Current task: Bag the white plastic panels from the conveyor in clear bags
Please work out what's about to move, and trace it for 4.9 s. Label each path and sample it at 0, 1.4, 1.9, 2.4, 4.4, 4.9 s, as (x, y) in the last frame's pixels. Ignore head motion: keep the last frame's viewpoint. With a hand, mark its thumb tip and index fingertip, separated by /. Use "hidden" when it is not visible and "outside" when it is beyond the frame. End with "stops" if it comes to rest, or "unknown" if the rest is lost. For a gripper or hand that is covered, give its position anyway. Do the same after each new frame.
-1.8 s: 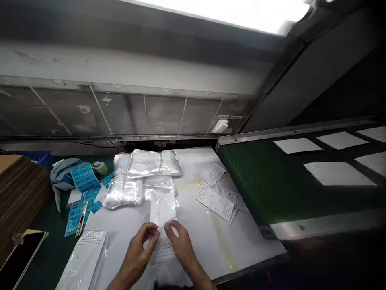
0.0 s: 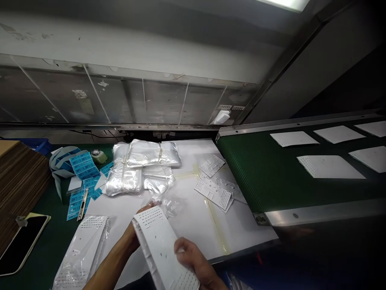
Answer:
white slotted plastic panel pair: (162, 250) (155, 279) (154, 259) (130, 248) hidden hidden
clear plastic bag: (166, 207) (166, 222) (157, 248) (134, 250) hidden hidden
white slotted plastic panel: (330, 167) (330, 167) (330, 167) (330, 167) (255, 172) (215, 186)
left hand: (153, 206)/(159, 208) (140, 254)/(148, 244) (120, 256)/(130, 236) (103, 271)/(112, 270) unknown
right hand: (180, 255)/(180, 251) (178, 261)/(183, 271) unknown

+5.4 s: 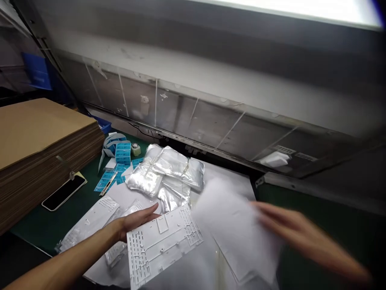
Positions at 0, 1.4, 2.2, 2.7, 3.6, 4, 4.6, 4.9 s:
white slotted plastic panel: (164, 243) (191, 265) (196, 267) (198, 271) stops
left hand: (160, 204)/(171, 223) (174, 207)/(173, 203) (174, 211)/(172, 208) (177, 205)/(177, 197) (175, 207)/(175, 201) (171, 206)/(170, 203) (173, 204)/(173, 199) (171, 204)/(170, 201)

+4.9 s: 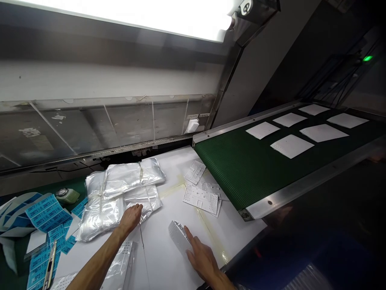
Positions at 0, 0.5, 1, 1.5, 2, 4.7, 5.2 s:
white slotted plastic panel: (179, 239) (179, 239) (179, 239) (181, 249) (145, 252) outside outside
clear plastic bag: hidden (145, 204) (143, 207) (142, 213) (141, 249) outside outside
left hand: (143, 213)/(141, 212) (143, 210)/(140, 209) (137, 209)/(137, 209) (135, 211)/(136, 213) (141, 264)/(138, 276) unknown
right hand: (192, 250)/(187, 228) (193, 250)/(187, 227) (192, 250)/(187, 227) (185, 246)/(180, 240) (151, 263)/(150, 267) (159, 272)/outside (121, 255)/(123, 241)

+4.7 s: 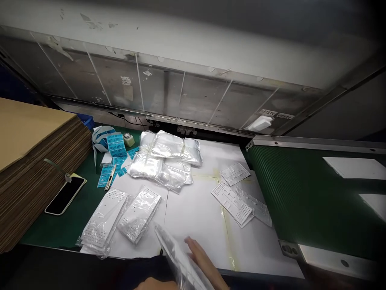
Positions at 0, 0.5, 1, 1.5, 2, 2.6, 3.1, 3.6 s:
white slotted plastic panel: (180, 262) (143, 220) (151, 196) stops
clear plastic bag: (180, 263) (142, 222) (151, 197) stops
clear plastic bag: hidden hidden (176, 180) (182, 166) (181, 168) (179, 171) stops
right hand: (188, 235)/(179, 245) (158, 202)/(160, 194) (185, 184)/(185, 185) (192, 152)/(191, 154) (195, 169)/(195, 170) (194, 179)/(191, 183) stops

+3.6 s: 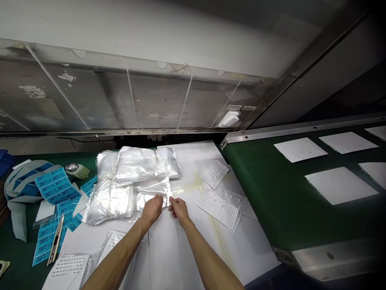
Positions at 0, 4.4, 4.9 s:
clear plastic bag: (154, 194) (160, 219) (157, 251)
white slotted plastic panel: (341, 185) (144, 270) outside
white slotted plastic panel: (300, 149) hidden (208, 264)
left hand: (165, 203)/(162, 202) (131, 236)/(141, 217) (132, 257)/(151, 243)

